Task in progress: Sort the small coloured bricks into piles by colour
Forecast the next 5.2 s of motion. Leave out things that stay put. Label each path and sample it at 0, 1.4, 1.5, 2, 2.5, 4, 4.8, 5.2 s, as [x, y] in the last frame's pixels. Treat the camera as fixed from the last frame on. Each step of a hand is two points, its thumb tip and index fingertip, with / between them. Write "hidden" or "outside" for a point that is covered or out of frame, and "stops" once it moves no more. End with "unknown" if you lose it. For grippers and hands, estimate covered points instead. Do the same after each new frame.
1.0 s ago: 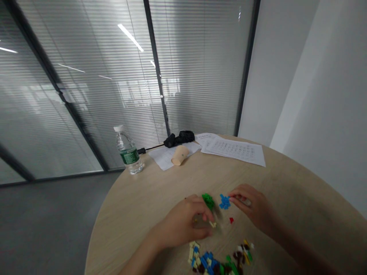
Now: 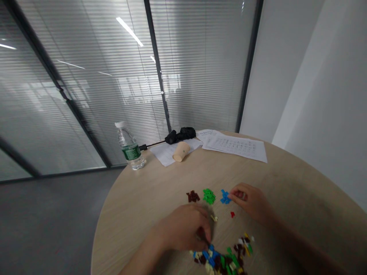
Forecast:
small blue brick: [212, 247] [225, 209] [229, 202] [228, 196] hidden hidden hidden hidden
small blue brick: hidden hidden hidden hidden [214, 251] [218, 220] [228, 193] hidden
left hand: [206, 251]/[210, 248] [220, 210]/[218, 214] [216, 214]/[215, 214] [211, 248]/[215, 249] [211, 250]/[215, 254] [216, 217]/[217, 222] [211, 228]/[215, 227] [209, 228]/[214, 229]
right hand: [230, 195]/[231, 198] [227, 208]/[226, 211] [231, 201]/[230, 203] [231, 198]/[229, 200] [228, 198]/[225, 199] [219, 220]/[222, 224] [228, 191]/[227, 194] [228, 187]/[226, 191]

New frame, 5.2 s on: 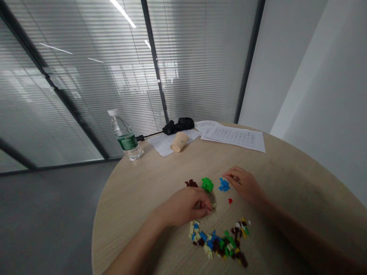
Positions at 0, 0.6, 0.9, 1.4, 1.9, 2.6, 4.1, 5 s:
small blue brick: hidden [215, 236] [215, 236] [216, 213] [220, 194] [226, 183] hidden hidden
left hand: [207, 214]/[212, 215] [212, 233]/[219, 236] [214, 235]/[219, 242] [215, 215]/[216, 216] [217, 195]/[217, 199] [210, 217]/[215, 217] [209, 248]/[216, 244] [211, 246]/[213, 247]
right hand: [226, 176]/[223, 179] [223, 191]/[220, 195] [223, 191]/[220, 196] [220, 205]/[219, 204] [225, 192]/[225, 198] [228, 182]/[227, 184] [227, 187]/[223, 190] [225, 191]/[222, 195]

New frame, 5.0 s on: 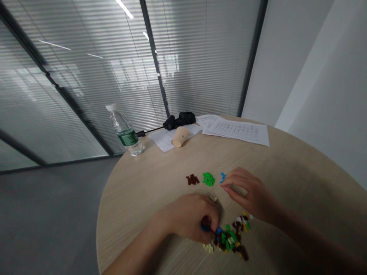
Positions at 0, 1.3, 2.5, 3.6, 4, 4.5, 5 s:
small blue brick: [218, 231] [223, 191] [227, 182] hidden hidden hidden hidden
small cream brick: hidden hidden [209, 222] [214, 198] [214, 199] hidden hidden
tiny cream brick: hidden hidden hidden [206, 219] [206, 219] [206, 219] [212, 199]
left hand: [211, 239]/[214, 241] [224, 192]/[219, 193] [205, 222]/[208, 223] [210, 198]/[214, 200] [212, 198]/[213, 199] [196, 204]/[199, 206] [196, 206]/[198, 207]
right hand: [226, 186]/[223, 190] [222, 193]/[220, 192] [232, 182]/[229, 184] [228, 188]/[226, 191] [225, 195]/[224, 199] [210, 215]/[210, 219] [214, 201]/[215, 207]

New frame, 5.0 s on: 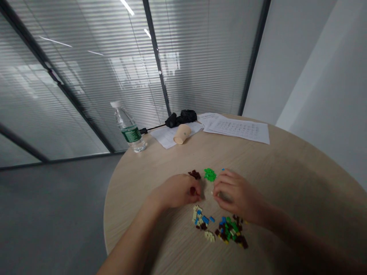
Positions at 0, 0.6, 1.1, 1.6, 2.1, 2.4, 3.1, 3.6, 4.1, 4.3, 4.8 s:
small cream brick: [201, 209] [201, 209] [201, 209] [201, 209] [207, 197] [217, 190] [219, 194] [218, 194] hidden hidden hidden
left hand: [197, 199]/[199, 200] [195, 209]/[200, 210] [194, 208]/[199, 210] [196, 208]/[200, 209] [206, 201]/[207, 202] [221, 192]/[218, 196] [203, 186]/[204, 188] [200, 206]/[203, 207] [198, 209]/[202, 210] stops
right hand: [215, 195]/[216, 200] [216, 191]/[217, 195] [218, 193]/[219, 197] [220, 188]/[220, 192] [216, 198]/[217, 196] [219, 191]/[220, 194] [222, 194]/[221, 197] [221, 195]/[218, 197] [223, 194]/[224, 200] [221, 193]/[222, 197] [222, 190]/[223, 194]

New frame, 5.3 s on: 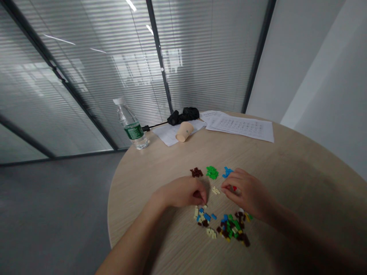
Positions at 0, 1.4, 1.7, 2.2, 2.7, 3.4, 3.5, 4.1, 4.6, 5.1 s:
small cream brick: [205, 206] [219, 190] hidden hidden hidden hidden hidden hidden hidden hidden
flat blue brick: [214, 216] [214, 216] [214, 216] [214, 216] [214, 216] [213, 217] [213, 217] [233, 173] hidden hidden
left hand: [201, 204]/[205, 209] [205, 185]/[206, 184] [204, 186]/[206, 188] [194, 207]/[203, 210] [194, 205]/[198, 209] [197, 207]/[202, 208] [197, 207]/[202, 208] [198, 211]/[204, 212] stops
right hand: [224, 187]/[224, 192] [224, 189]/[223, 194] [224, 190]/[222, 194] [219, 200]/[217, 206] [219, 199]/[218, 206] [214, 219]/[212, 220] [213, 218]/[212, 221] [234, 173]/[233, 175] [234, 174]/[232, 174] [236, 180]/[236, 183]

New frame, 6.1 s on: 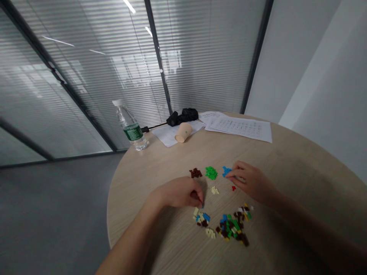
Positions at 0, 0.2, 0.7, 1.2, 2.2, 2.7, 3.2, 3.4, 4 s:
small blue brick: [202, 205] [204, 202] [217, 195] [232, 170] hidden hidden hidden hidden hidden
small cream brick: hidden [194, 206] [194, 206] [194, 206] [196, 205] [215, 185] [215, 188] hidden hidden
left hand: [199, 207]/[202, 208] [201, 204]/[204, 206] [215, 195]/[214, 197] [202, 191]/[203, 194] [192, 204]/[196, 207] [212, 185]/[213, 188] [211, 185]/[213, 184] [203, 190]/[205, 190] [192, 210]/[200, 211]
right hand: [230, 176]/[226, 178] [226, 180]/[223, 182] [214, 195]/[217, 196] [234, 170]/[232, 170] [234, 172]/[231, 171] [222, 183]/[222, 184] [222, 185]/[222, 186] [221, 185]/[219, 189] [222, 184]/[218, 187]

